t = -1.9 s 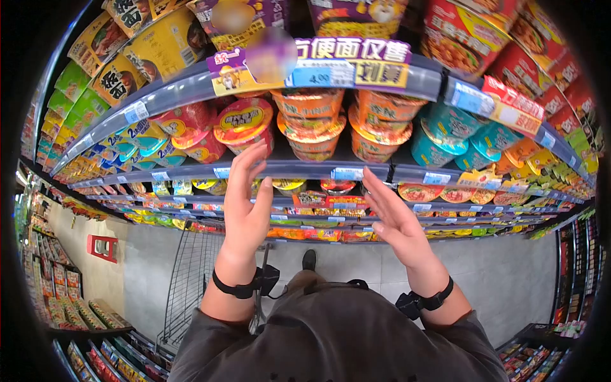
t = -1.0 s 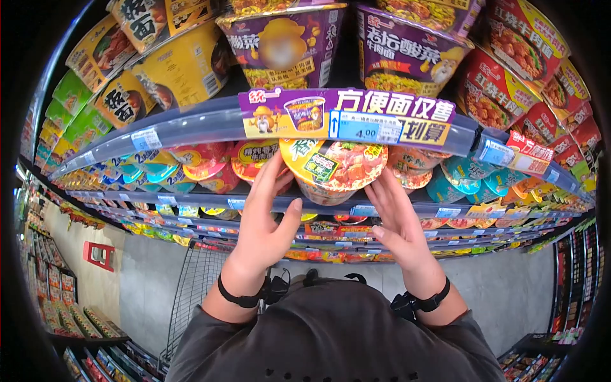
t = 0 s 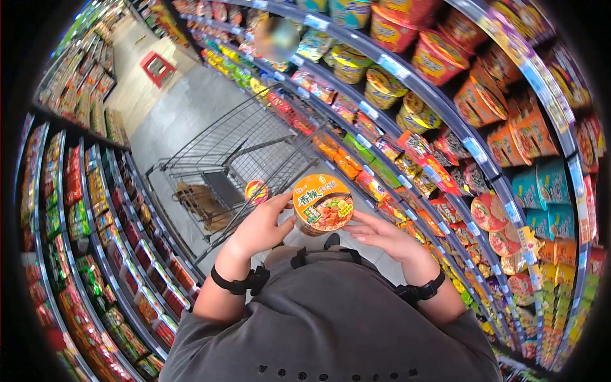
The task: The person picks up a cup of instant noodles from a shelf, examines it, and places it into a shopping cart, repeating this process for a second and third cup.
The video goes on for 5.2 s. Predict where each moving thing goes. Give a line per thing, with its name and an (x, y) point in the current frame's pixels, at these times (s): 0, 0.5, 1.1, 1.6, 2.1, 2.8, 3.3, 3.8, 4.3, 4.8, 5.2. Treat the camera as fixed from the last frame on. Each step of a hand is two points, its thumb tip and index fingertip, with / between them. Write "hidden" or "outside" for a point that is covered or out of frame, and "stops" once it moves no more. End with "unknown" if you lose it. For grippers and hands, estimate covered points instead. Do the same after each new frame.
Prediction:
orange instant noodle cup: (322, 203) (207, 227) (196, 199) (243, 191) (248, 194) (246, 190) stops
left hand: (294, 220)/(296, 190) (192, 238)/(191, 225) (182, 210)/(187, 204) (234, 201)/(233, 200) (240, 199)/(236, 201) (190, 203)/(192, 194) (205, 209)/(210, 197) (287, 206)/(297, 192) (399, 217)/(408, 200) (487, 164)/(503, 144) (520, 128)/(529, 109)
right hand: (358, 240)/(348, 210) (232, 239)/(229, 221) (208, 199)/(214, 192) (245, 181)/(248, 185) (252, 190)/(253, 192) (259, 172)/(256, 171) (306, 219)/(302, 213) (384, 274)/(380, 263) (446, 316)/(445, 305) (504, 248)/(513, 226) (537, 181)/(553, 163)

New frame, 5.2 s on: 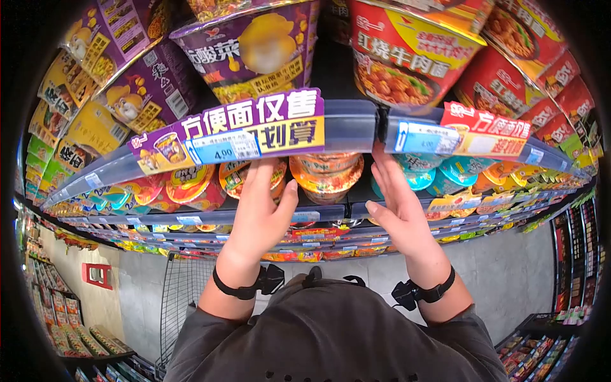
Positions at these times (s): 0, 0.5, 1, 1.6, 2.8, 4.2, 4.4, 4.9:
orange instant noodle cup: (326, 162) (322, 180) (327, 304) (264, 368) (209, 360) (211, 349) stops
left hand: (290, 186)/(281, 146) (288, 219)/(264, 169) (309, 339)/(301, 315) outside/(245, 377) (207, 370)/(211, 367) outside/(189, 380) outside/(195, 377) (210, 368)/(207, 357)
right hand: (369, 208)/(378, 149) (367, 238)/(376, 170) (369, 330)/(359, 291) (298, 373)/(282, 351) (203, 356)/(206, 352) (222, 354)/(222, 349) (242, 360)/(242, 354) (295, 356)/(290, 348)

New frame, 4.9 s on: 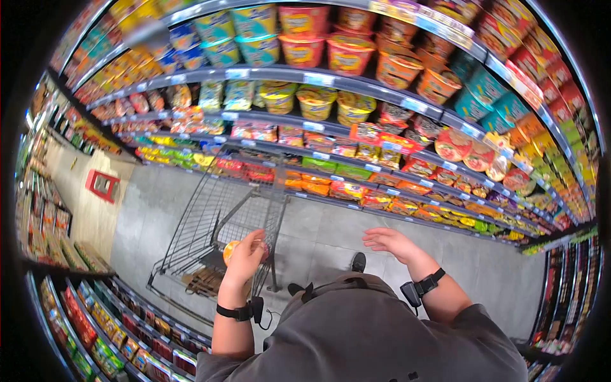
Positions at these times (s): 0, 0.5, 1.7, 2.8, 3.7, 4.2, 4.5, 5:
orange instant noodle cup: (438, 84) (438, 84) (436, 86) (412, 175) (217, 238) (230, 220) (249, 223) (264, 228)
left hand: (262, 246)/(262, 232) (379, 184)/(379, 169) (429, 99)/(419, 74) (407, 194)/(402, 172) (207, 271)/(195, 252) (218, 230)/(212, 227) (236, 226)/(236, 229) (256, 229)/(258, 237)
right hand: (375, 238)/(366, 233) (460, 217)/(452, 211) (455, 110)/(457, 88) (442, 200)/(431, 172) (240, 238)/(233, 226) (235, 204)/(234, 208) (248, 208)/(249, 210) (252, 214)/(257, 218)

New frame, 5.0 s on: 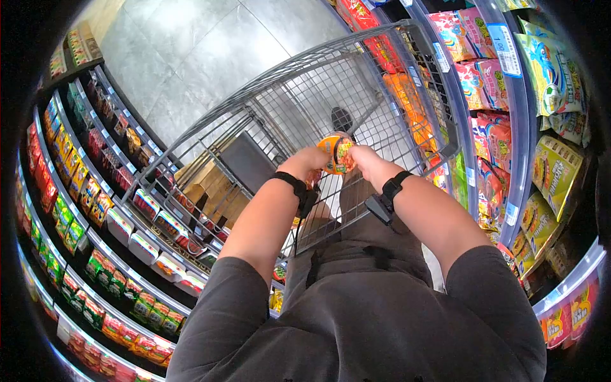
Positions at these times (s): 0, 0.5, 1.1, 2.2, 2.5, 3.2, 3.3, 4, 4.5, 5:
orange instant noodle cup: (541, 335) (541, 335) (541, 335) (541, 335) (541, 335) (541, 335) (541, 335) (515, 365) (462, 356) (410, 378)
left hand: (327, 159)/(321, 165) (306, 148)/(303, 132) (232, 269)/(228, 251) (435, 315)/(448, 304) (463, 325)/(475, 315) (522, 346)/(540, 343) (528, 341)/(547, 339) (498, 370)/(515, 373) (442, 365)/(461, 362) (383, 381)/outside
right hand: (343, 151)/(341, 151) (348, 146)/(339, 145) (377, 256)/(367, 241) (438, 330)/(440, 322) (450, 331)/(453, 324) (503, 360)/(520, 349) (511, 355)/(529, 344) (490, 368)/(512, 357) (451, 353)/(471, 340) (416, 371)/(427, 356)

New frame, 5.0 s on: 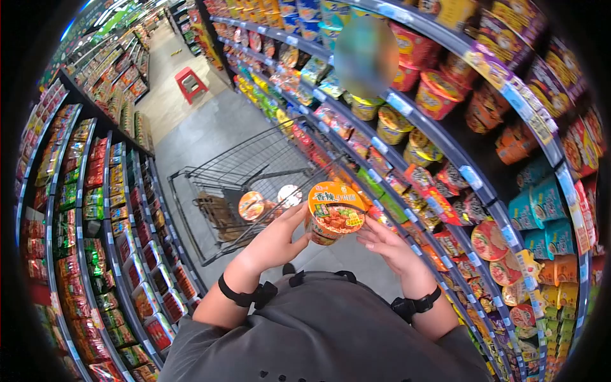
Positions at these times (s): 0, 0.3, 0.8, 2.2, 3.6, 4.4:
orange instant noodle cup: (335, 210) (250, 206) (217, 199) (284, 188) stops
left hand: (310, 238)/(308, 202) (231, 230)/(230, 202) (202, 218)/(203, 197) (274, 186)/(271, 189) (220, 215)/(225, 206) (336, 226)/(342, 216)
right hand: (367, 245)/(360, 214) (281, 227)/(279, 205) (237, 211)/(237, 199) (290, 187)/(291, 192) (320, 214)/(317, 211) (429, 288)/(425, 282)

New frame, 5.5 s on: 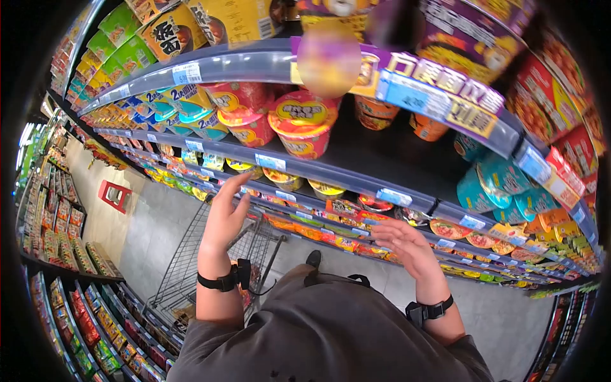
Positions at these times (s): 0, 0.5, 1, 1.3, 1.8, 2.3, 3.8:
pink instant noodle cup: (303, 123) (304, 130) (309, 129) (322, 158) (330, 279) (279, 328) (208, 286)
left hand: (247, 198)/(248, 175) (265, 152)/(268, 122) (269, 156)/(270, 120) (283, 202)/(279, 157) (311, 324)/(305, 292) (270, 364)/(249, 338) (200, 296)/(200, 288)
right hand: (396, 241)/(383, 223) (345, 160)/(346, 125) (349, 164)/(346, 123) (374, 209)/(362, 156) (380, 305)/(365, 262) (327, 343)/(308, 316) (205, 282)/(209, 278)

